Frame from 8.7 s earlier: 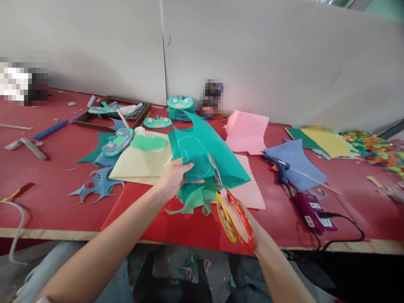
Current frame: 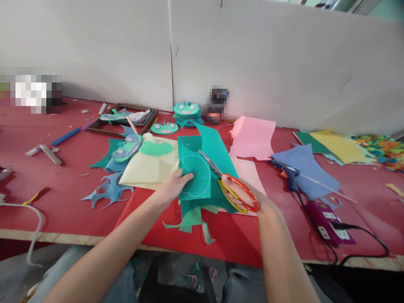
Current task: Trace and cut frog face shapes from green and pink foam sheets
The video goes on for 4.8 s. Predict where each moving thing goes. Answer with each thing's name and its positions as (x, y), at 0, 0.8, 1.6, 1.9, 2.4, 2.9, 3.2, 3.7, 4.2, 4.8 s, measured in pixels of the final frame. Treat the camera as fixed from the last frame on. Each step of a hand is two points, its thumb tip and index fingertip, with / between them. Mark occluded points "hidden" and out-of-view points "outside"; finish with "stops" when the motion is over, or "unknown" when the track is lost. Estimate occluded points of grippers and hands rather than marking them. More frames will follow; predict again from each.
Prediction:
red and yellow scissors: (223, 178) hidden (251, 164) (239, 177) (229, 167) (238, 166) (226, 170) (224, 173) (216, 175) (206, 177)
large teal foam sheet: (216, 164) hidden (222, 174) (219, 178) (217, 179) (211, 174) stops
teal foam piece with frog outline: (195, 174) (186, 166) (184, 158) (188, 166) (188, 163) (193, 168) (180, 159) (191, 162) (177, 144) (151, 139)
left hand: (196, 173)/(200, 174) (185, 164)/(187, 163) (184, 159)/(187, 157) (188, 165)/(190, 164) (188, 164)/(190, 167) (193, 167)/(193, 163) (181, 157)/(181, 155) (198, 167)/(196, 166) (189, 158)/(186, 156) (171, 151)/(168, 144)

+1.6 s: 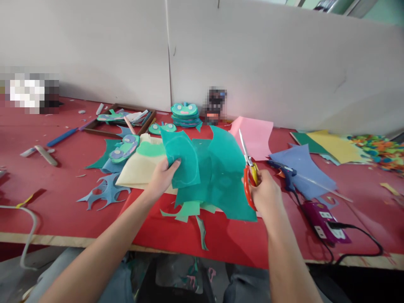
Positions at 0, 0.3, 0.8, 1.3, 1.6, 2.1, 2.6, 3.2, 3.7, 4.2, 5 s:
red and yellow scissors: (249, 165) (237, 177) (227, 168) (235, 166) (223, 171) (221, 173) (213, 175) (203, 178) stops
large teal foam sheet: (220, 175) (217, 179) (214, 179) (208, 175) stops
teal foam piece with frog outline: (182, 159) (185, 167) (185, 164) (190, 169) (177, 160) (189, 163) (174, 145) (148, 140) (158, 143) (159, 145) (161, 145)
left hand: (182, 159)/(185, 158) (185, 165)/(188, 165) (186, 165)/(188, 167) (190, 168)/(191, 164) (178, 158)/(178, 156) (195, 168)/(194, 167) (186, 159)/(184, 156) (168, 152)/(165, 144) (180, 156)/(179, 152) (183, 158)/(182, 154) (182, 156)/(178, 149)
right hand: (244, 179)/(250, 178) (239, 188)/(242, 185) (228, 177)/(231, 175) (224, 168)/(224, 174) (222, 173)/(212, 180) (207, 178)/(214, 185) unknown

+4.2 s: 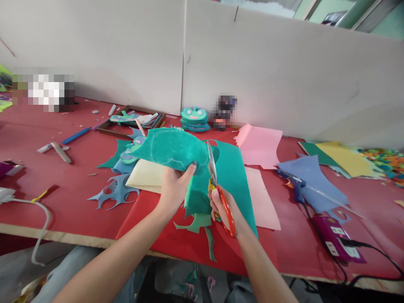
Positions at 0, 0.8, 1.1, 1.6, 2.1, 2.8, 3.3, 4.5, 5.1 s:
teal foam piece with frog outline: (173, 149) (175, 150) (179, 149) (181, 148) (184, 146) (187, 148) (188, 148) (193, 151) (192, 152)
left hand: (196, 164)/(194, 159) (195, 161)/(191, 154) (198, 163)/(195, 159) (196, 160)/(194, 158) (196, 159)/(195, 159) (198, 162)/(198, 164) (197, 162)/(196, 165) (199, 167)/(199, 168) (193, 160)/(193, 165)

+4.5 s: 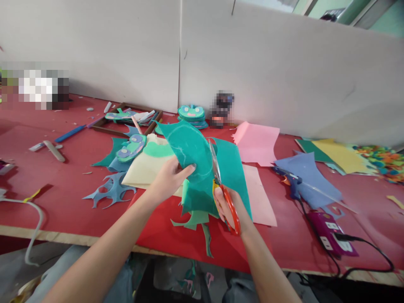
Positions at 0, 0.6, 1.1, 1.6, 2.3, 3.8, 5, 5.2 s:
teal foam piece with frog outline: (189, 149) (189, 149) (191, 151) (191, 151) (193, 156) (196, 160) (196, 164) (196, 164)
left hand: (196, 165)/(195, 166) (189, 157)/(189, 163) (192, 159)/(191, 167) (192, 158)/(191, 165) (195, 162)/(194, 170) (194, 162)/(190, 171) (193, 164)/(190, 173) (194, 166)/(189, 175)

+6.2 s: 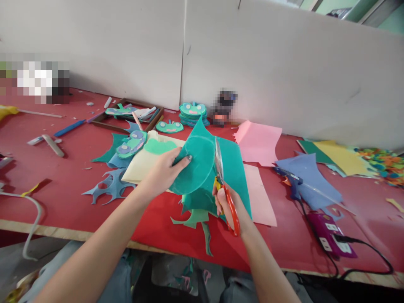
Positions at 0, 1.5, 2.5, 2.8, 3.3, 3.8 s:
teal foam piece with frog outline: (194, 162) (195, 157) (187, 155) (188, 156) (189, 158) (185, 151)
left hand: (193, 157)/(192, 162) (216, 181)/(213, 171) (202, 162)/(201, 183) (203, 163)/(204, 182) (206, 164)/(208, 180) (201, 160)/(200, 178)
right hand: (217, 189)/(214, 196) (215, 180)/(211, 191) unknown

